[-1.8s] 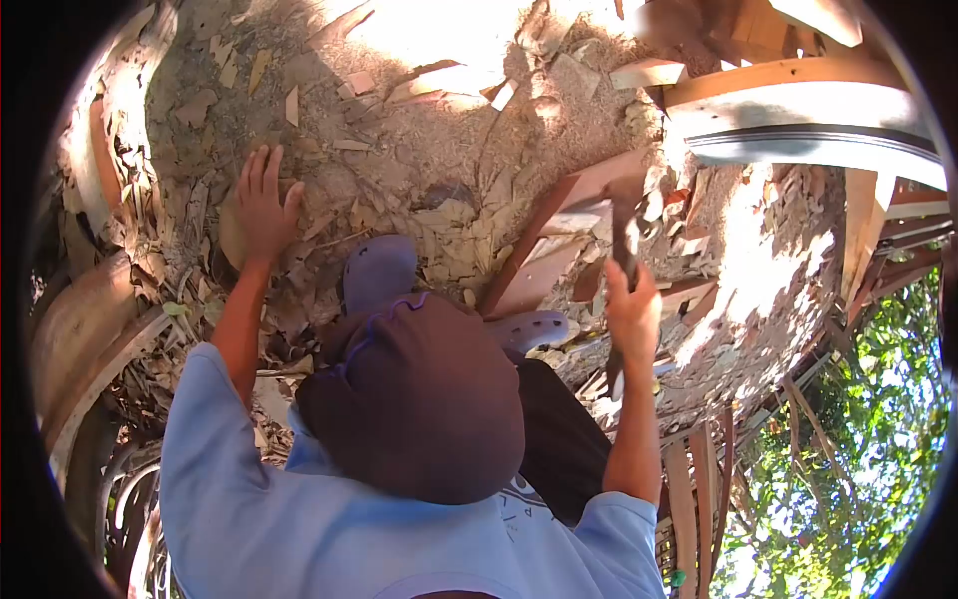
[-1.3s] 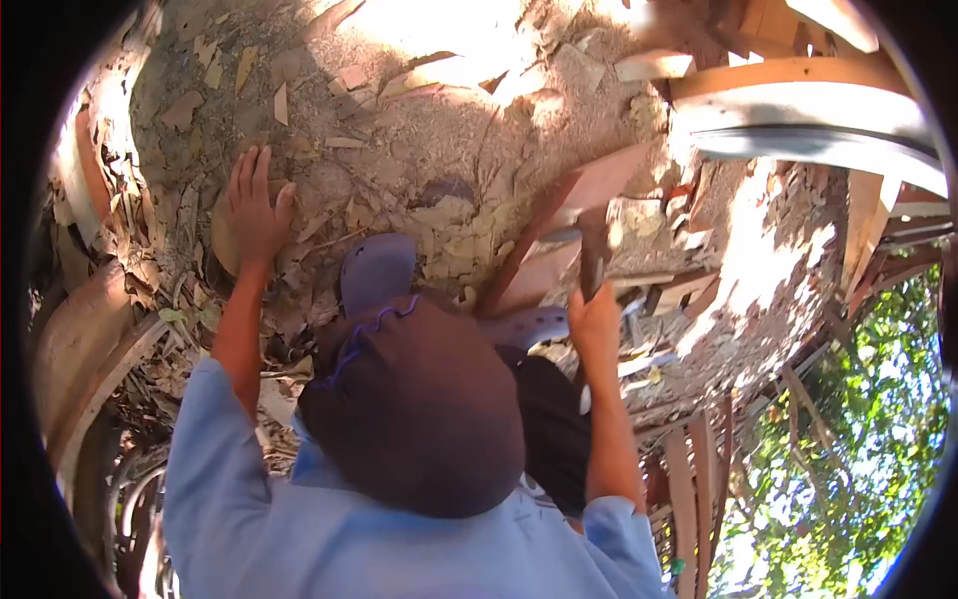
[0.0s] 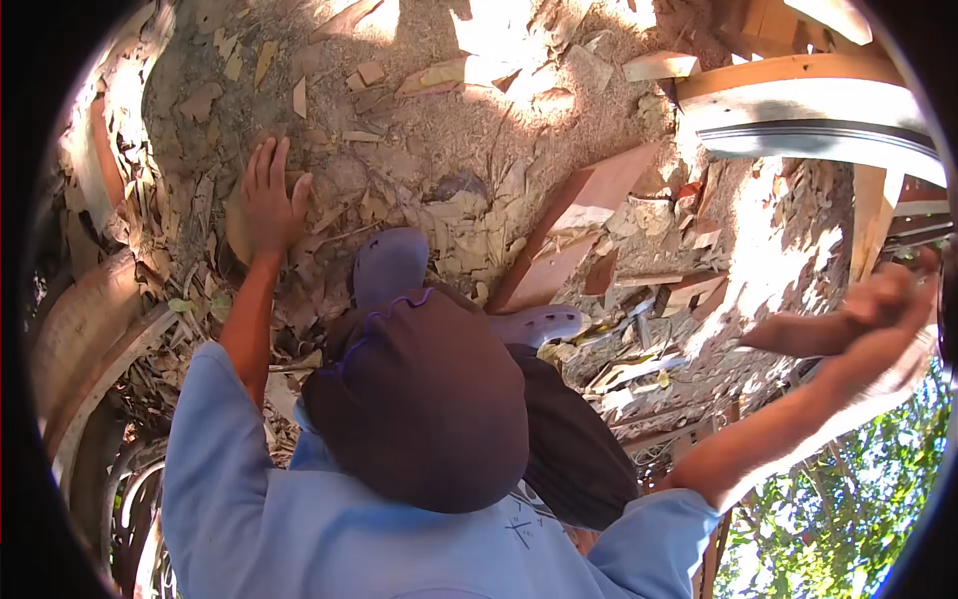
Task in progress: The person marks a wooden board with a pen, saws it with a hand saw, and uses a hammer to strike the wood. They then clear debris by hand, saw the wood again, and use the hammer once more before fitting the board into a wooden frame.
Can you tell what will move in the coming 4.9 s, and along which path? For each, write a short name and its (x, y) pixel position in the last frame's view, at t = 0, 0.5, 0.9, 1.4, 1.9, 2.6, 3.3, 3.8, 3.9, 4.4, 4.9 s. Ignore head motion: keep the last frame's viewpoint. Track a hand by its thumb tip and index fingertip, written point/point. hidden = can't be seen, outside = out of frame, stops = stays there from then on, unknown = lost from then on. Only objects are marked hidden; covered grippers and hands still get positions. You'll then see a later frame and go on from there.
wooden-handled adze-style hammer: (906, 307) (588, 287) (917, 330) (626, 247) (565, 271) (620, 225) (891, 290) (849, 240) (880, 267) (882, 269) (821, 243)
right hand: (907, 282)/(876, 266) (574, 289)/(588, 290) (888, 256)/(870, 249) (615, 258)/(633, 260) (558, 291)/(579, 284) (597, 240)/(621, 243) (847, 235)/(817, 231) (786, 217)/(757, 226) (785, 221)/(763, 226) (807, 234)/(773, 239) (797, 237)/(763, 243)

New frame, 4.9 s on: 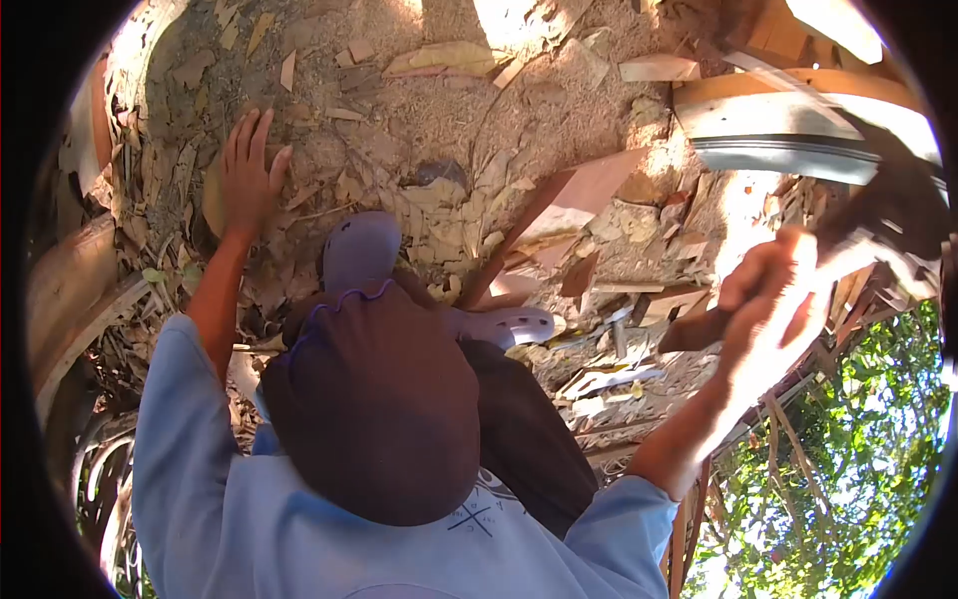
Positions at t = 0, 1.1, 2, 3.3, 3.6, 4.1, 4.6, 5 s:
wooden-handled adze-style hammer: (816, 252) (646, 235) (585, 257) (648, 220) (556, 261) (597, 241) (664, 315) (592, 408)
right hand: (790, 243)/(752, 248) (631, 241)/(649, 249) (586, 261)/(605, 264) (614, 236)/(616, 248) (564, 275)/(584, 275) (599, 264)/(615, 267) (645, 316)/(652, 321) (574, 418)/(577, 422)

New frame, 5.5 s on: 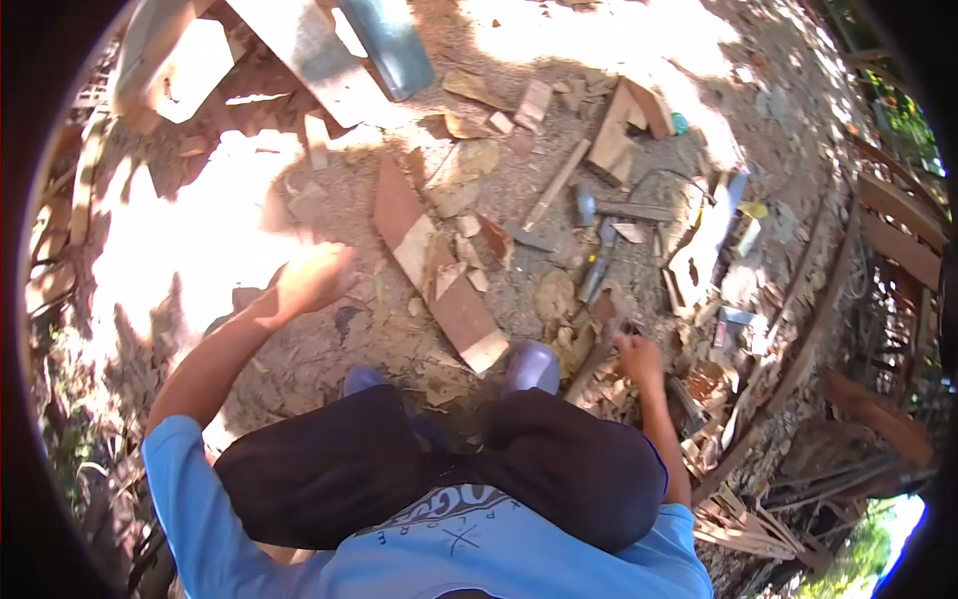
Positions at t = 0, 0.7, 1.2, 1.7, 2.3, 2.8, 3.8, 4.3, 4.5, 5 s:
notched reddish wooden board: (431, 267) (431, 267) (425, 263) (362, 234) (328, 242) (334, 252) (325, 288) stops
hand saw with wooden handle: (714, 232) (709, 233) (745, 222) (685, 146) (389, 216) (383, 234) (322, 302) (314, 294) (350, 302) (375, 305)
left hand: (361, 279)/(355, 249) (394, 255)/(369, 255) (467, 273)/(402, 255) (334, 268)/(326, 204) (372, 285)/(359, 278) (301, 242)/(291, 237) (263, 309)/(257, 315) stops
right hand: (621, 331)/(630, 342) (674, 274)/(683, 266) (738, 236)/(737, 247) (738, 272)/(722, 270) (478, 278)/(484, 274) (473, 312)/(481, 302) (419, 329)/(397, 299) (404, 315)/(377, 291) (448, 326)/(423, 300) (461, 327)/(433, 297)

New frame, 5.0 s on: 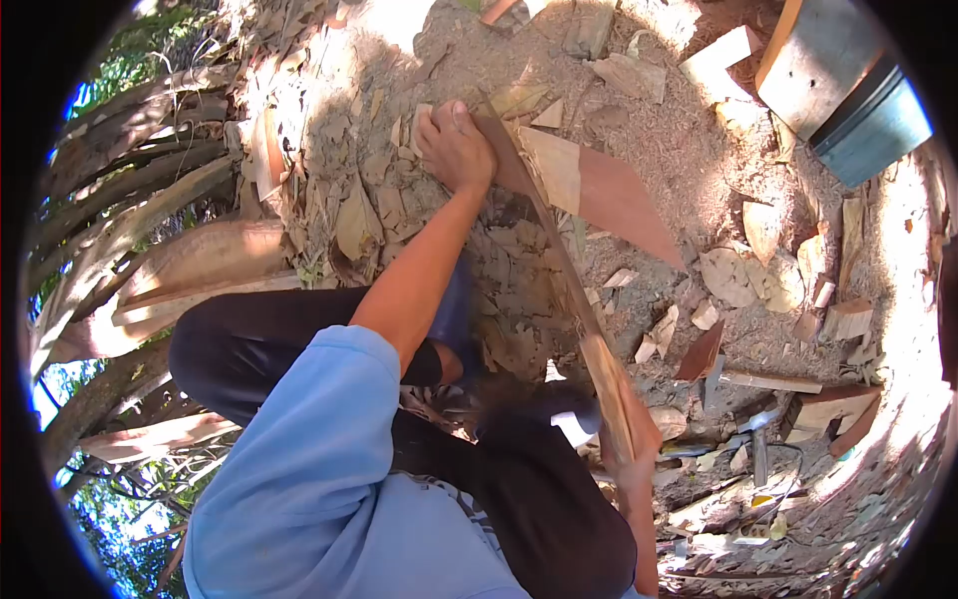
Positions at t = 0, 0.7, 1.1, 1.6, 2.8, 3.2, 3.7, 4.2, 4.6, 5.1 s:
notched reddish wooden board: (549, 171) (551, 172) (550, 172) (550, 171) (532, 138) (533, 138) (536, 133) (530, 124) (531, 132) (527, 123)
hand saw with wooden handle: (569, 277) (497, 138) (546, 222) (539, 201) (470, 103) (470, 97) (464, 91) (464, 92) (550, 219) (561, 239)
left hand: (464, 107)/(448, 102) (460, 108)/(447, 106) (464, 112)/(451, 107) (460, 104)/(449, 101) (443, 89)/(430, 89) (444, 89)/(431, 87) (439, 88)/(430, 90) (439, 86)/(428, 88) (441, 83)/(428, 83) (432, 81)/(424, 82)
right hand: (594, 395)/(616, 353) (554, 291)/(564, 244) (581, 348)/(595, 310) (576, 330)/(587, 289) (533, 231)/(537, 177) (541, 232)/(547, 186) (533, 225)/(539, 179) (535, 219)/(540, 170) (591, 310)/(594, 264) (594, 345)/(606, 301)

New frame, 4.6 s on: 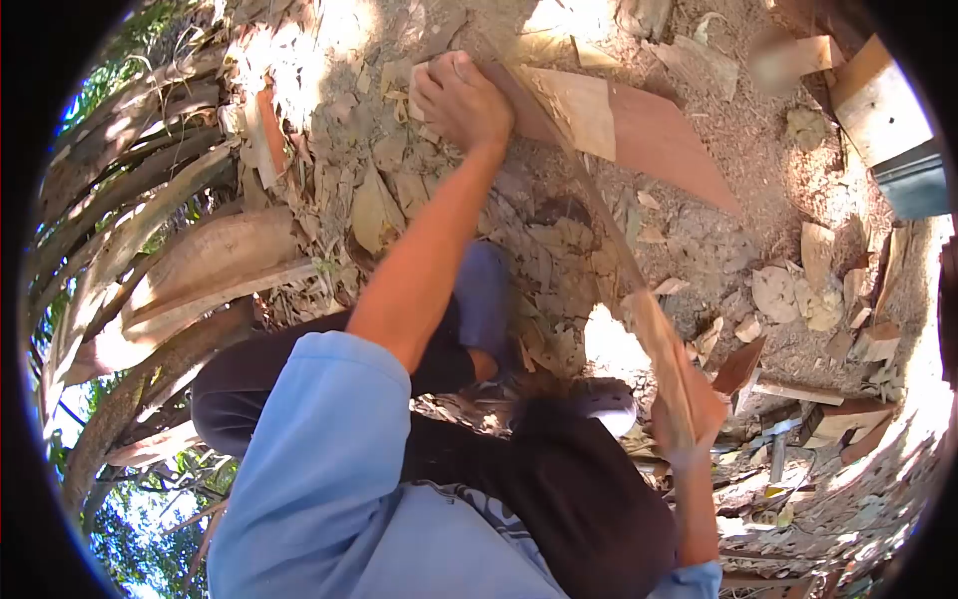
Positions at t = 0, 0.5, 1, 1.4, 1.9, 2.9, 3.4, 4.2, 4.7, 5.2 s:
wooden-handled adze-style hammer: hidden hidden hidden (666, 537) (666, 537) (711, 518) (750, 497) (789, 323) (897, 324) (896, 270)
notched reddish wooden board: (575, 114) (569, 103) (557, 83) (563, 122) (594, 125) (666, 296) stops
hand saw with wooden handle: (611, 240) (617, 252) (671, 73) (827, 569) (758, 508) stops
left hand: (467, 56)/(450, 55) (456, 55)/(444, 54) (463, 55)/(429, 53) (517, 72)/(499, 42) (555, 190)/(582, 86) (791, 205)/(766, 132) (808, 197)/(783, 196) (763, 158)/(772, 212) (762, 131)/(761, 208) (761, 123)/(763, 202)
right hand: (646, 337)/(655, 293) (643, 366)/(660, 323) (769, 367)/(790, 326) outside (716, 495)/(736, 507) (652, 507)/(656, 506) (730, 499)/(768, 472) (772, 348)/(823, 328) (857, 331)/(825, 348) (808, 286)/(805, 312)

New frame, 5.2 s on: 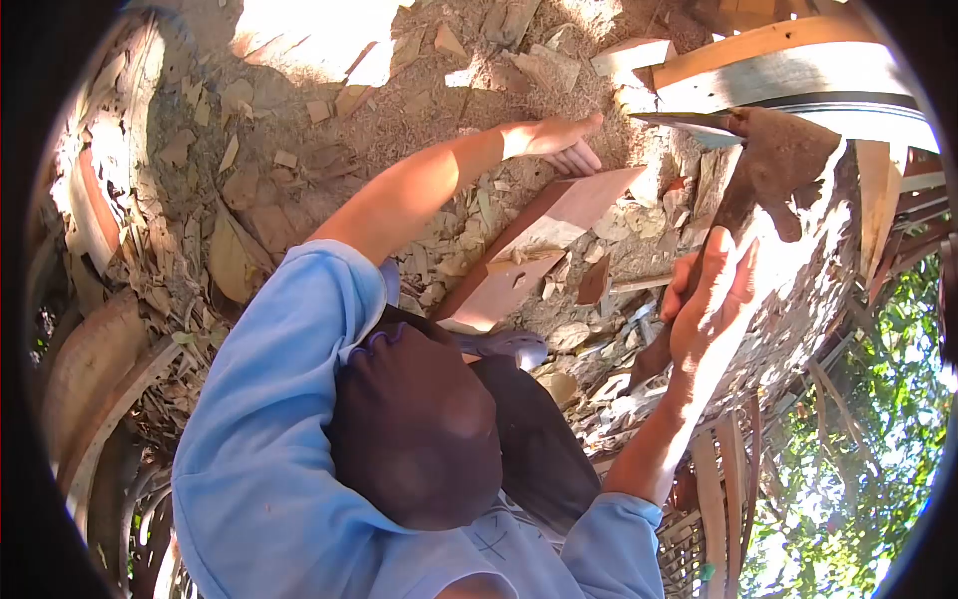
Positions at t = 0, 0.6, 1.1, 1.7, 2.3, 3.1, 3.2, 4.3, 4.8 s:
wooden-handled adze-style hammer: (724, 232) (556, 260) (546, 267) (605, 254) (709, 296) (572, 267) (632, 273) (603, 363) (580, 379)
left hand: (600, 112)/(594, 162) (602, 111)/(592, 164) (600, 112)/(592, 165) (600, 113)/(593, 165) (604, 116)/(593, 162) (603, 112)/(594, 156) (602, 113)/(594, 157) (619, 219)/(618, 167) (610, 241)/(653, 190)
right hand: (668, 235)/(663, 245) (565, 268)/(588, 259) (547, 275)/(570, 272) (584, 263)/(602, 266) (678, 297)/(673, 299) (561, 282)/(585, 282) (592, 275)/(612, 278) (593, 371)/(610, 365) (574, 373)/(589, 360)

